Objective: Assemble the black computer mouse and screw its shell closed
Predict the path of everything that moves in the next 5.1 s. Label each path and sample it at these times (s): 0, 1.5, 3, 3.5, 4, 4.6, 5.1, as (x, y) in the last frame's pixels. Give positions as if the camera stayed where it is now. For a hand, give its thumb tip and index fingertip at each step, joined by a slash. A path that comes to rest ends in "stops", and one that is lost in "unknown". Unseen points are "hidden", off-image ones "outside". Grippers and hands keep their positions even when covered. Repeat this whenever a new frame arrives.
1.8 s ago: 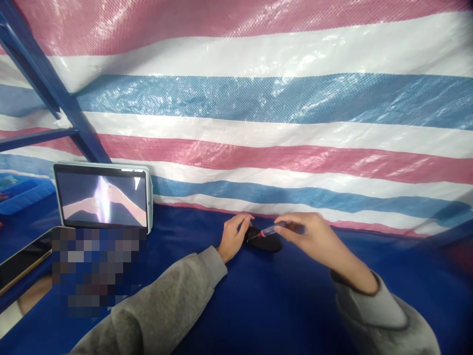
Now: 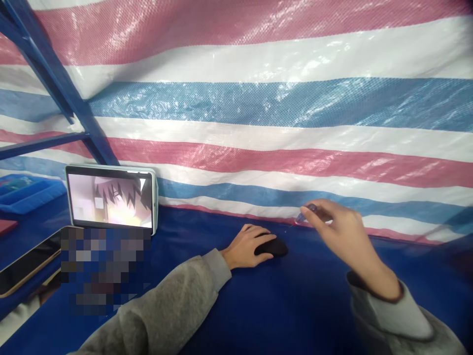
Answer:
small screwdriver with clear and red handle: (300, 218) (293, 226) (295, 229) (296, 231) (297, 232) (301, 231) (303, 231)
black computer mouse body: (270, 247) (269, 243) (273, 247) (274, 248) (274, 248) (279, 247) (282, 248)
left hand: (275, 258)/(278, 238) (273, 256)/(275, 236) (273, 257)/(279, 240) (273, 256)/(280, 243) (273, 256)/(280, 242) (270, 254)/(284, 243) (274, 256)/(285, 248)
right hand: (303, 210)/(306, 214) (292, 216)/(296, 227) (293, 217)/(294, 221) (290, 218)/(293, 223) (290, 219)/(291, 220) (295, 219)/(296, 223) (302, 221)/(300, 225)

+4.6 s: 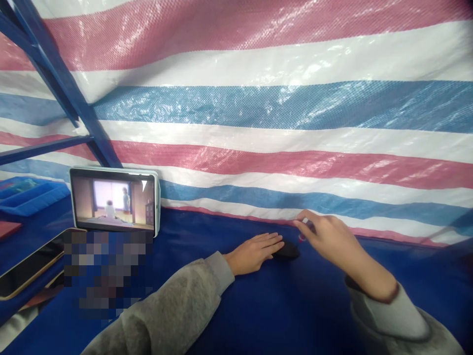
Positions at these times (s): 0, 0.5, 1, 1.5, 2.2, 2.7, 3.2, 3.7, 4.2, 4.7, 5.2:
right hand: (298, 221)/(298, 224) (305, 223)/(302, 227) (307, 226)/(306, 228) (307, 227)/(305, 231) (305, 227)/(303, 229) (300, 226)/(302, 229) (306, 230)/(300, 228) (297, 225)/(299, 226) (303, 224)/(303, 230) (301, 223)/(302, 229) (302, 221)/(307, 229)

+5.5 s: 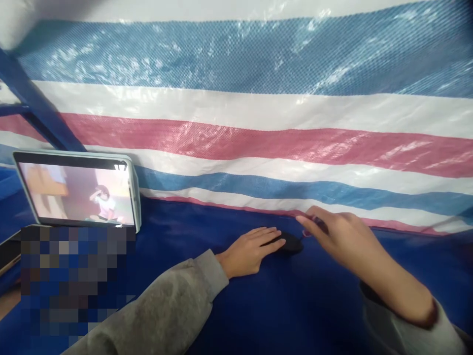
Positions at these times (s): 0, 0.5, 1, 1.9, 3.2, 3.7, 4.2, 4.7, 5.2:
small screwdriver with clear and red handle: (307, 232) (307, 228) (306, 228) (278, 277) (270, 289) stops
black computer mouse body: (285, 244) (284, 242) (283, 242) (273, 238) (272, 241) stops
left hand: (264, 251)/(287, 243) (259, 255)/(286, 244) (258, 254)/(285, 243) (268, 238)/(275, 226) (262, 238)/(269, 235) (261, 238)/(268, 236) (262, 238)/(266, 241) (262, 237)/(266, 240) (268, 252)/(272, 233)
right hand: (305, 219)/(307, 222) (311, 221)/(311, 220) (305, 220)/(311, 218) (291, 272)/(279, 272) (279, 250)/(278, 232) stops

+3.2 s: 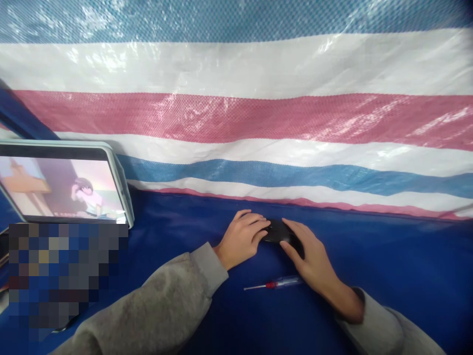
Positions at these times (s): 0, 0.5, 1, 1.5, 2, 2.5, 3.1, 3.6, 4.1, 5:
small screwdriver with clear and red handle: (275, 284) (275, 284) (275, 284) (275, 284) (275, 284) (275, 284) (275, 284) (308, 247) (306, 235) (304, 219)
left hand: (265, 230)/(273, 226) (264, 229)/(271, 227) (265, 230)/(269, 233) (265, 228)/(269, 231) (272, 244)/(276, 224) (269, 226)/(268, 215) (274, 244)/(280, 223) (275, 244)/(281, 224) (277, 245)/(283, 225) (278, 248)/(282, 227)
right hand: (283, 241)/(282, 222) (283, 242)/(281, 221) (282, 241)/(282, 222) (282, 240)/(282, 222) (282, 241)/(281, 221) (290, 237)/(288, 216) (288, 264)/(281, 259) (313, 241)/(312, 246) unknown

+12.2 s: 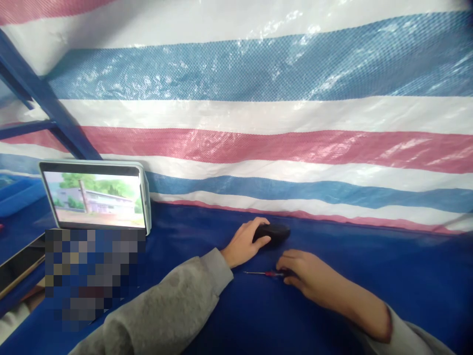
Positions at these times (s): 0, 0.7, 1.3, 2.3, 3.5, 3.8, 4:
black computer mouse body: (271, 235) (275, 248) (278, 245) (273, 251) stops
black mouse top shell: (271, 232) (276, 243) (278, 237) (272, 226) (272, 217) stops
brown mouse circuit board: hidden hidden hidden (271, 246) (278, 230) (283, 231) (282, 230)
left hand: (270, 238)/(271, 225) (273, 261)/(276, 227) (272, 248)/(272, 222) (262, 232)/(263, 223) (276, 236)/(273, 225) stops
right hand: (290, 274)/(281, 275) (277, 254)/(275, 232) (284, 243)/(280, 228) (288, 235)/(281, 224) (285, 240)/(286, 224) (288, 237)/(289, 226) (287, 238)/(291, 222)

